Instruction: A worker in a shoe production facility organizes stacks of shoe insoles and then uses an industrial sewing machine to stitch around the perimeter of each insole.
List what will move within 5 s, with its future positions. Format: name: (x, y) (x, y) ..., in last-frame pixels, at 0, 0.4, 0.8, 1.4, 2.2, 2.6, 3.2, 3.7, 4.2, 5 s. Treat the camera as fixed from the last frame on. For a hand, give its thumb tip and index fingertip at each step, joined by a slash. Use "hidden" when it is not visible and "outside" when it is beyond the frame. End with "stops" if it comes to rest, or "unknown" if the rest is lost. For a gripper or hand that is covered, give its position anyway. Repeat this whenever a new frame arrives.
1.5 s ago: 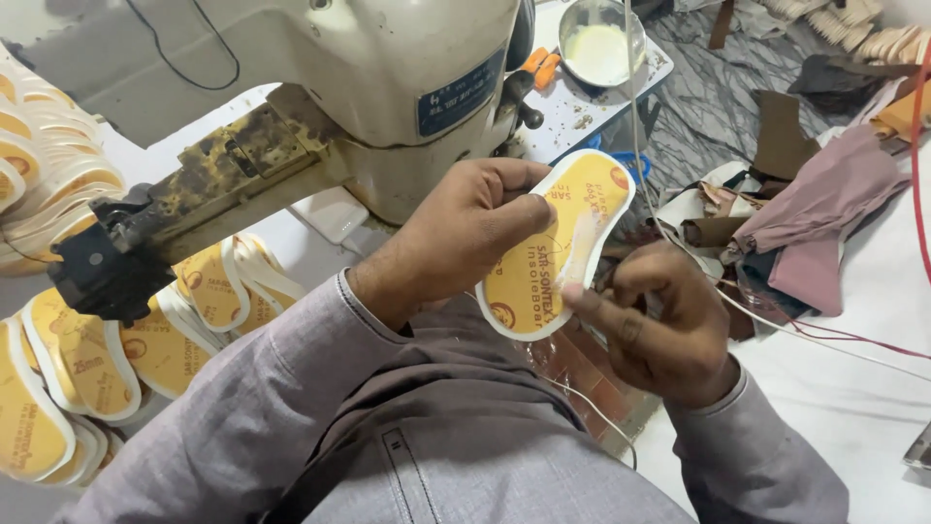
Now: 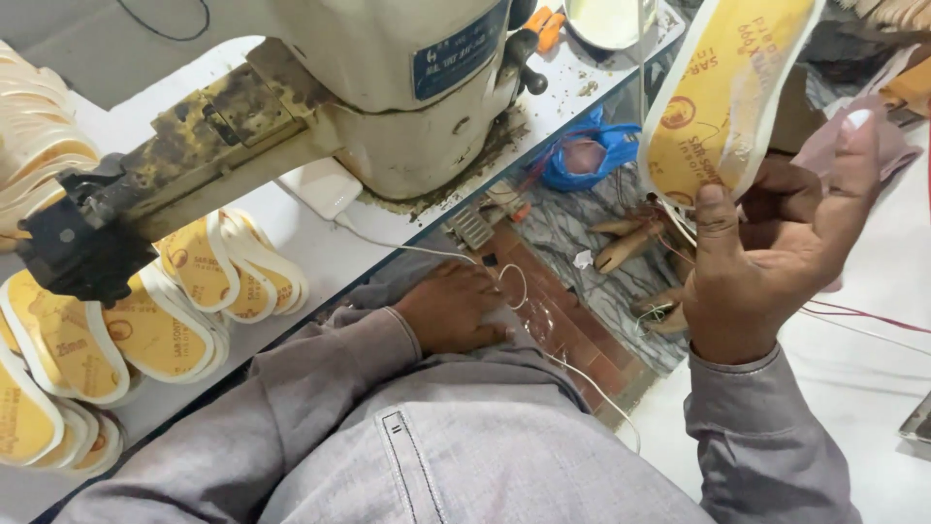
small yellow insole with white rim: (723, 90) (618, 140) (573, 198) (558, 212) (537, 257) (314, 324) outside outside outside outside
yellow insole with gold face: (20, 408) (20, 408) (20, 408) (20, 408) (20, 408) (20, 408) (20, 408) (20, 408) (20, 408) outside
left hand: (508, 331)/(513, 292) (541, 184)/(578, 173) (559, 188)/(575, 177) (533, 215)/(560, 177) (475, 317)/(498, 291) (193, 388)/(247, 348) outside outside outside (4, 410)/outside
right hand: (706, 184)/(856, 131) (648, 221)/(767, 149) (651, 253)/(627, 218) (624, 273)/(606, 226) (602, 200)/(598, 125) (395, 273)/(392, 251) outside outside (130, 492)/outside (40, 460)/outside

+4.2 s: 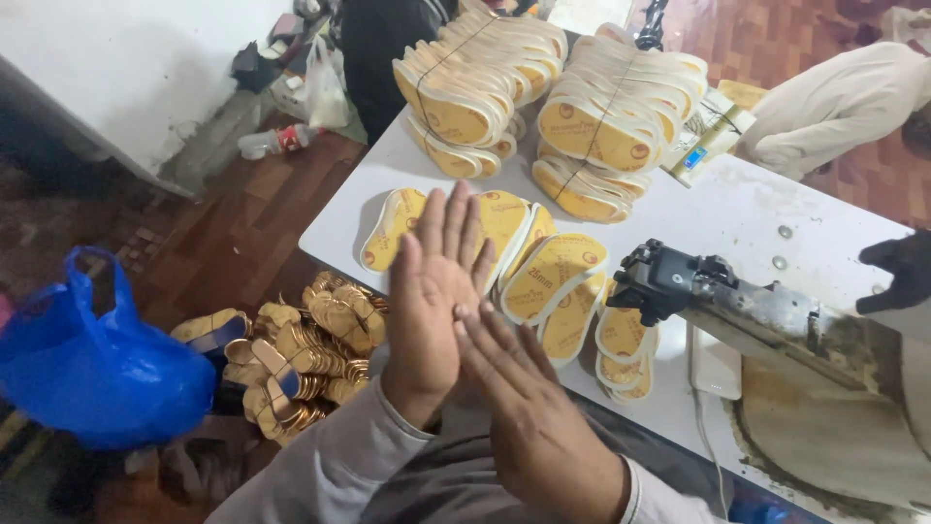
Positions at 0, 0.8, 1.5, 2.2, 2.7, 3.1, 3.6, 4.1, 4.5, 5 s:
yellow insole with gold face: (500, 229) (489, 225) (611, 328) (686, 382) (695, 305) (683, 285) (682, 283) (678, 247) (654, 231) (641, 243)
left hand: (412, 250)/(452, 189) (482, 262)/(460, 200) (597, 351)/(561, 363) (663, 405)/(638, 385) (677, 316)/(653, 277) (677, 261)/(629, 256) (676, 270)/(633, 253) (691, 228)/(666, 237) (661, 215)/(637, 226) (647, 232)/(565, 190)
right hand: (523, 408)/(463, 321) (582, 373)/(562, 331) (627, 366)/(603, 351) (696, 425)/(655, 414) (829, 391)/(816, 339) outside outside outside outside outside

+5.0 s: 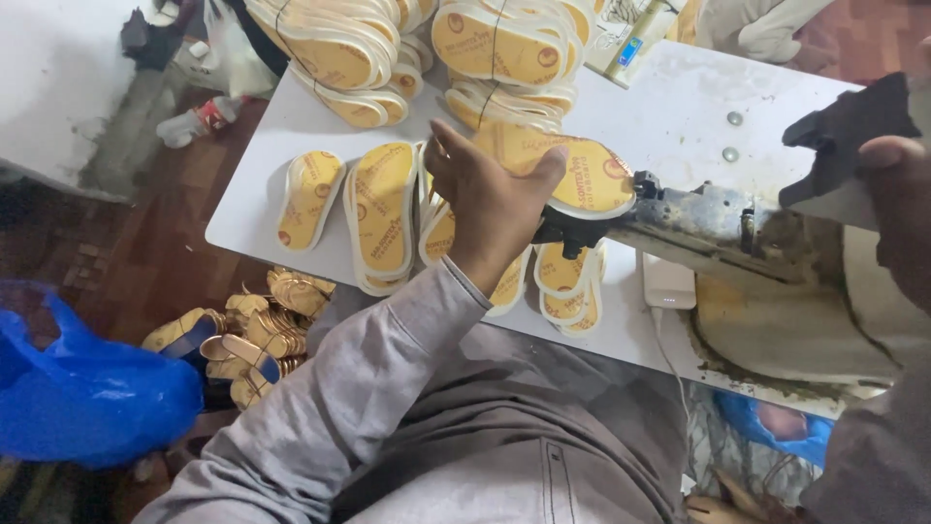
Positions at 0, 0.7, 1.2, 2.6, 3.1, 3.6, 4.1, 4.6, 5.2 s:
yellow insole with gold face: (556, 167) (563, 210) (593, 226) (550, 166) (551, 184) (554, 244) (534, 213) (560, 214) (598, 238)
left hand: (561, 153)/(468, 122) (603, 175)/(578, 184) (597, 212)/(547, 215) (567, 169)/(434, 148) (617, 177)/(611, 173) (611, 199)/(574, 175) (588, 182)/(583, 175) (614, 184)/(594, 186) (609, 210)/(538, 199)
right hand: (873, 231)/(883, 130) (861, 134)/(923, 57) (865, 144)/(921, 60) (868, 141)/(921, 60) (862, 137)/(908, 74) (860, 131)/(823, 138) (869, 138)/(914, 68) (864, 134)/(921, 66) (873, 134)/(918, 63)

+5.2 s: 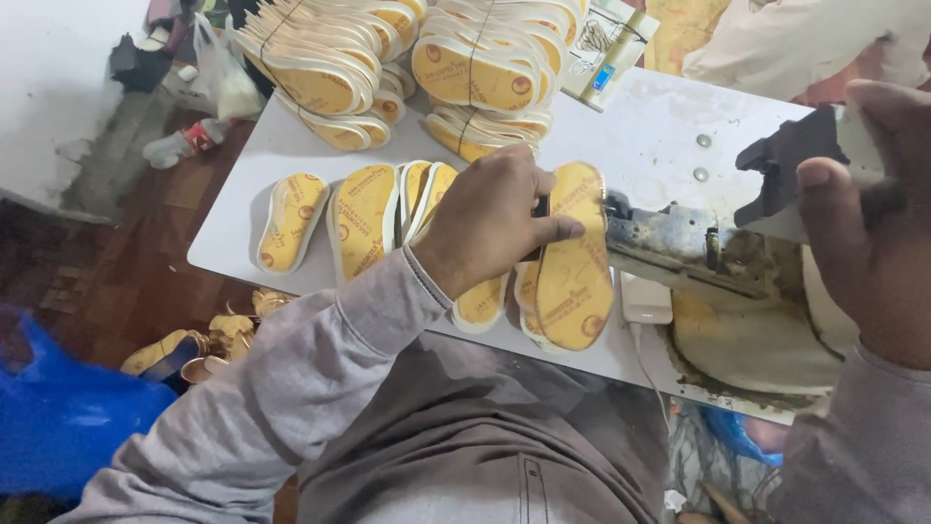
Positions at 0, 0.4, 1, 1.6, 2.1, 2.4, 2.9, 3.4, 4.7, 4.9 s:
yellow insole with gold face: (573, 256) (536, 158) (548, 394) (502, 300) (507, 331) (240, 197) (314, 199) (269, 201) stops
yellow insole with gold face: (365, 221) (365, 221) (365, 221) (365, 221) (365, 221) (365, 221) (365, 221) (371, 219) (456, 319) (487, 342)
left hand: (585, 229)/(517, 219) (527, 122)/(527, 132) (538, 345)/(520, 255) (459, 224)/(473, 230) (483, 356)/(473, 363) (211, 211)/(216, 236) (291, 207)/(294, 222) (367, 203)/(346, 178) (448, 303)/(474, 287) (487, 328)/(500, 311)
right hand: (819, 159)/(855, 95) (817, 178)/(930, 47) (580, 338)/(564, 311) (541, 323)/(521, 296) (539, 305)/(575, 232) (506, 366)/(495, 343) (476, 367)/(465, 333) (458, 374)/(449, 354) (542, 306)/(488, 302) (545, 357)/(488, 332)

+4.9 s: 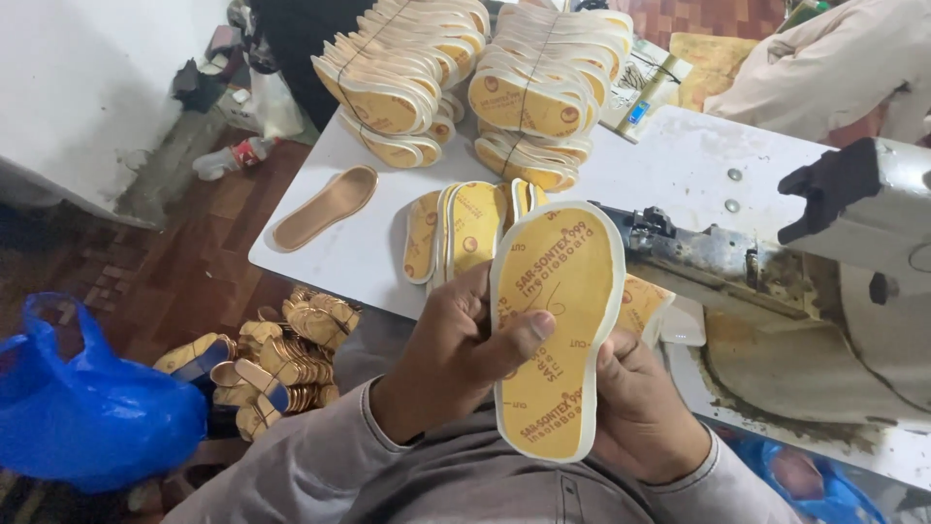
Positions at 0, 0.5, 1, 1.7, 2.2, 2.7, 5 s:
yellow insole with gold face: (554, 330) (597, 313) (628, 241) (623, 213) (586, 191) (591, 207) (585, 211)
left hand: (551, 321)/(557, 310) (584, 350)/(555, 312) (619, 223)/(599, 221) (621, 200)/(598, 206) (592, 196)/(554, 221) (602, 211)/(562, 153) (600, 210)/(509, 158)
right hand: (596, 357)/(537, 334) (613, 319)/(588, 326) (854, 211)/outside (841, 207)/(930, 114) (855, 201)/(917, 116) (852, 198)/(921, 123) (852, 197)/(916, 130)

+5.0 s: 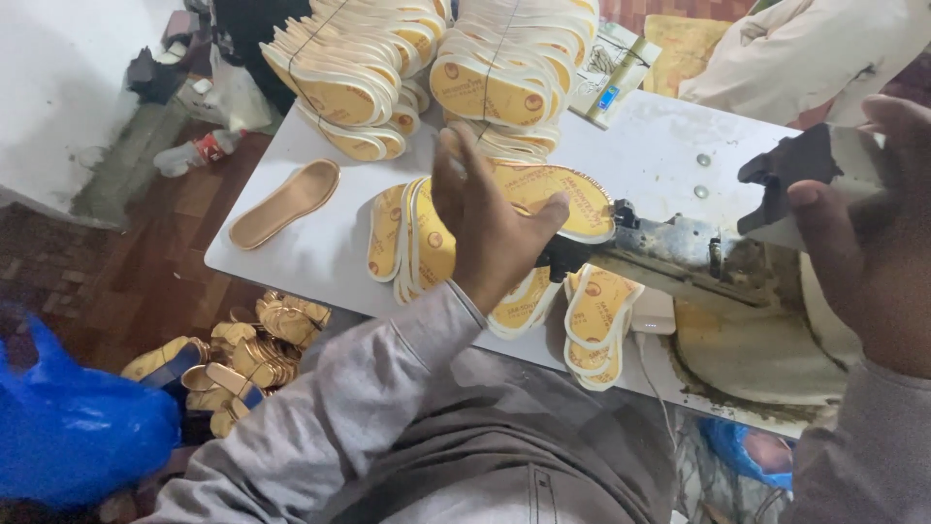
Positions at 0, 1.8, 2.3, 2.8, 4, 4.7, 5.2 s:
yellow insole with gold face: (544, 201) (309, 219) (322, 214) stops
yellow insole with white rim: (435, 230) (435, 230) (423, 230) (406, 249) (578, 302) (617, 211) (596, 175)
left hand: (565, 198)/(471, 146) (326, 193)/(306, 198) (463, 250)/(413, 189) (488, 287)/(399, 188) (568, 326)/(538, 264) (589, 209)/(544, 205) (587, 167)/(547, 182)

